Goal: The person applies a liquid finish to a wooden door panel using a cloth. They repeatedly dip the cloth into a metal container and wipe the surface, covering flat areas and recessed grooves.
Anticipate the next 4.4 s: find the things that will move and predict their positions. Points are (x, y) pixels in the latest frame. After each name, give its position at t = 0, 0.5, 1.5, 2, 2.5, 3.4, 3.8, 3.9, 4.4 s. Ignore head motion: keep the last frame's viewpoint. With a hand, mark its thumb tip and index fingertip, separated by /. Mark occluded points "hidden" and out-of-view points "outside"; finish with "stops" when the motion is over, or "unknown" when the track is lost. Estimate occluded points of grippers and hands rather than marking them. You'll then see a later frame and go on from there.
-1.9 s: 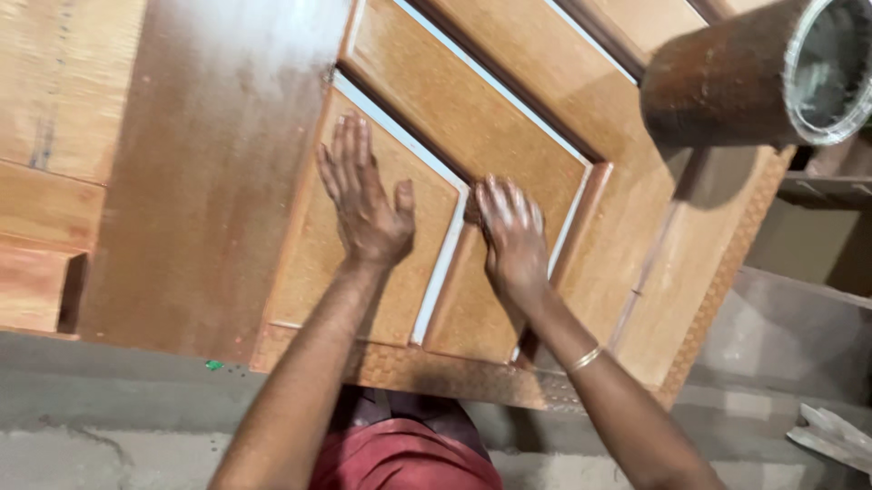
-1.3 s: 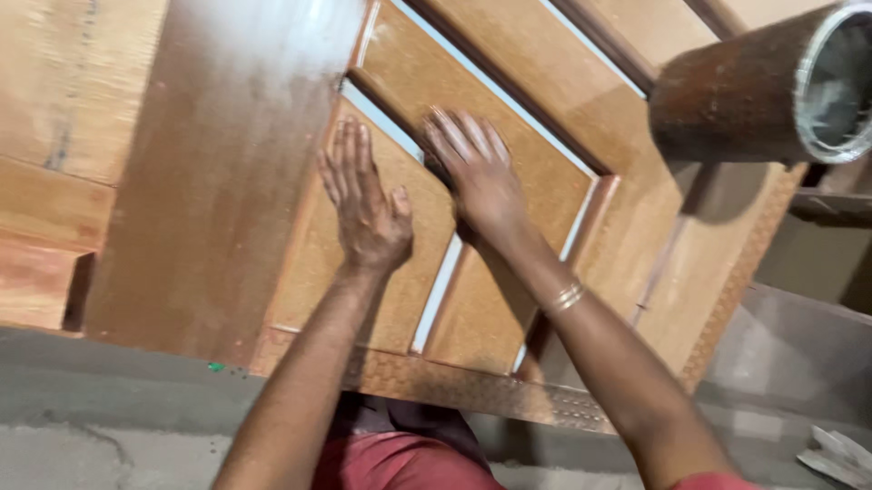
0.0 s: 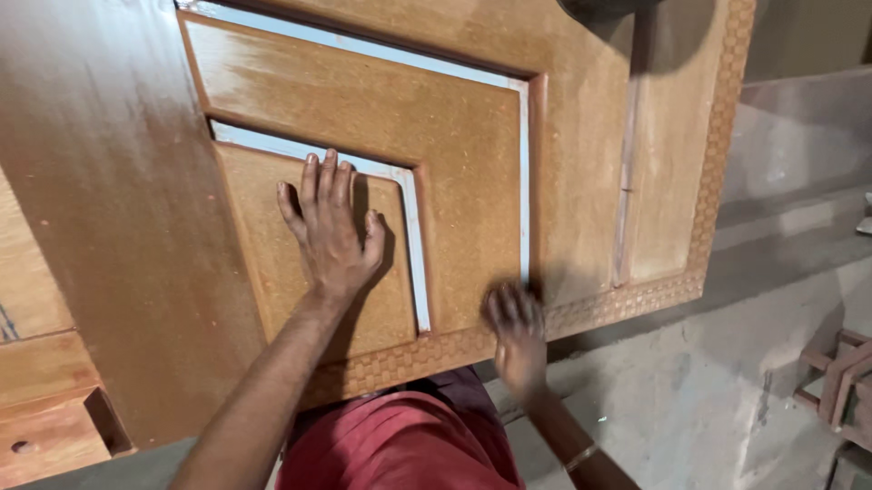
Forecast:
brown striped cloth: (501, 299) (379, 302) (296, 296) (244, 188) (427, 279) (721, 167) outside outside outside
brown metal can: (613, 8) (613, 8) (613, 8) (613, 8) (613, 8) outside outside outside outside
left hand: (369, 216)/(341, 166) (275, 277)/(212, 249) (190, 249)/(147, 214) (173, 257)/(125, 216) (212, 178)/(229, 138) outside outside (728, 0)/outside outside
right hand: (506, 332)/(491, 294) (398, 322)/(364, 296) (310, 325)/(268, 294) (273, 243)/(227, 217) (438, 277)/(424, 236) (760, 154)/(722, 136) outside outside outside

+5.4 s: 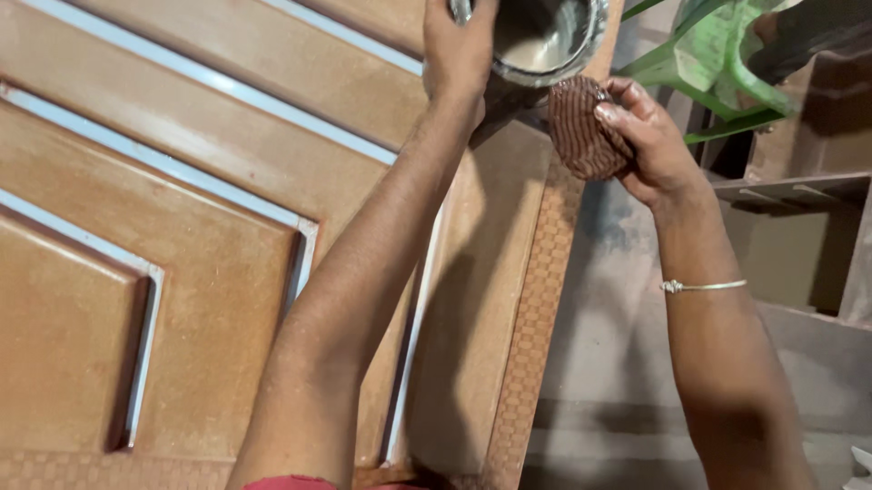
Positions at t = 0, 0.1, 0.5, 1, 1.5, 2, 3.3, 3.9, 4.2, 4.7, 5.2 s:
brown striped cloth: (589, 128) (564, 171) (429, 248) (429, 347) (403, 443) (397, 441) (410, 395) (415, 352) (414, 455) (389, 451) (401, 360)
brown metal can: (531, 48) (526, 62) (490, 112) hidden hidden hidden hidden hidden hidden hidden hidden
left hand: (486, 0)/outside (469, 11)/outside (342, 312)/(333, 285) (346, 333)/(335, 309) (359, 322)/(352, 303) (356, 326)/(347, 307) (359, 333)/(345, 313) (362, 314)/(347, 293) (365, 316)/(348, 288) (400, 298)/(411, 271) (406, 283)/(419, 245)
right hand: (600, 113)/(594, 94) (567, 164)/(555, 143) (444, 253)/(433, 248) (433, 365)/(432, 352) (411, 482)/(398, 464) (401, 474)/(386, 450) (410, 438)/(409, 421) (411, 373)/(419, 380) (416, 468)/(406, 459) (373, 480)/(395, 436) (387, 387)/(413, 367)

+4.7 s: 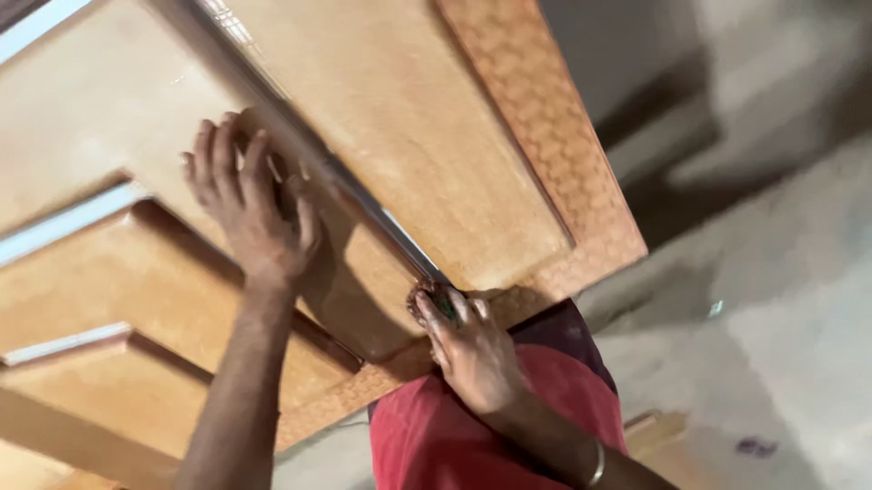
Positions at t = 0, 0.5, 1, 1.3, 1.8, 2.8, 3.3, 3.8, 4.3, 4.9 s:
brown striped cloth: (431, 302) (355, 224) (446, 314) (430, 298) (413, 351) (427, 318) (234, 134) (85, 21) (69, 19) outside
left hand: (283, 167)/(256, 125) (232, 161)/(200, 93) (265, 153)/(238, 96) (266, 149)/(243, 94) (271, 148)/(249, 95) (245, 148)/(210, 94) (22, 96)/(11, 28) (47, 96)/outside (61, 99)/(11, 32) (30, 119)/outside
right hand: (435, 334)/(425, 288) (367, 260)/(377, 219) (439, 334)/(450, 298) (402, 346)/(428, 282) (405, 394)/(421, 323) (410, 340)/(437, 273) (261, 149)/(251, 100) (148, 41)/outside (122, 35)/outside outside

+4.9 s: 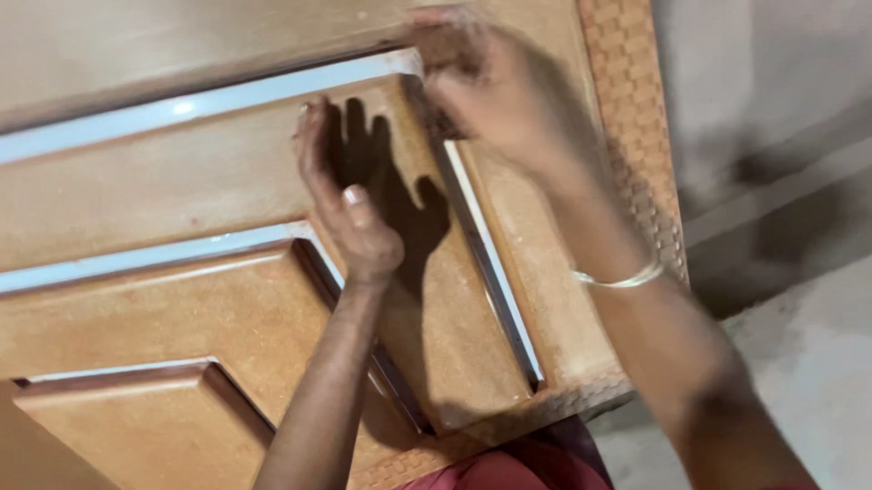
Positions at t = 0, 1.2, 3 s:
brown striped cloth: (444, 61) (456, 103) (294, 66)
left hand: (354, 186)/(322, 115) (373, 174)/(331, 123) (305, 223)/(240, 191)
right hand: (430, 84)/(426, 29) (489, 146)/(458, 121) (330, 55)/(323, 31)

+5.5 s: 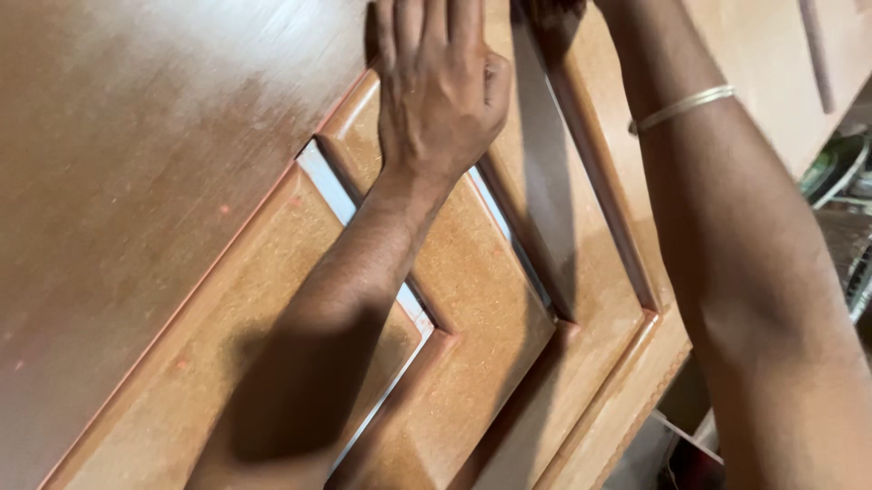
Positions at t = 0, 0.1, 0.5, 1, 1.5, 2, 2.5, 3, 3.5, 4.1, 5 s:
brown striped cloth: hidden (568, 48) (563, 114) (505, 54) (540, 143) (482, 10) (637, 301) (610, 257) (631, 308) (547, 119) (592, 226)
left hand: (475, 49)/outside (479, 47)/outside (473, 48)/outside (471, 37)/outside (457, 61)/outside (445, 54)/outside (402, 57)/outside (325, 42)/(328, 13) (451, 51)/outside outside (402, 107)/outside

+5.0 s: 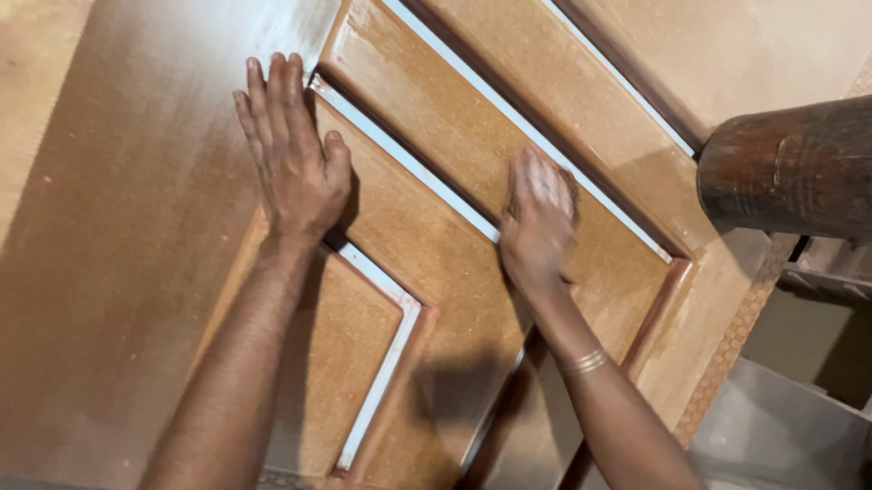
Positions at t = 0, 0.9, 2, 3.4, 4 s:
brown striped cloth: (548, 188) (616, 285) (537, 233) (579, 344) (577, 395)
left hand: (330, 134)/(288, 58) (322, 135)/(289, 69) (312, 146)/(277, 64) (495, 356)/(495, 317) (510, 353)/(507, 316)
right hand: (522, 213)/(523, 156) (620, 324)/(630, 265) (534, 260)/(551, 201) (604, 366)/(567, 327) (596, 421)/(564, 401)

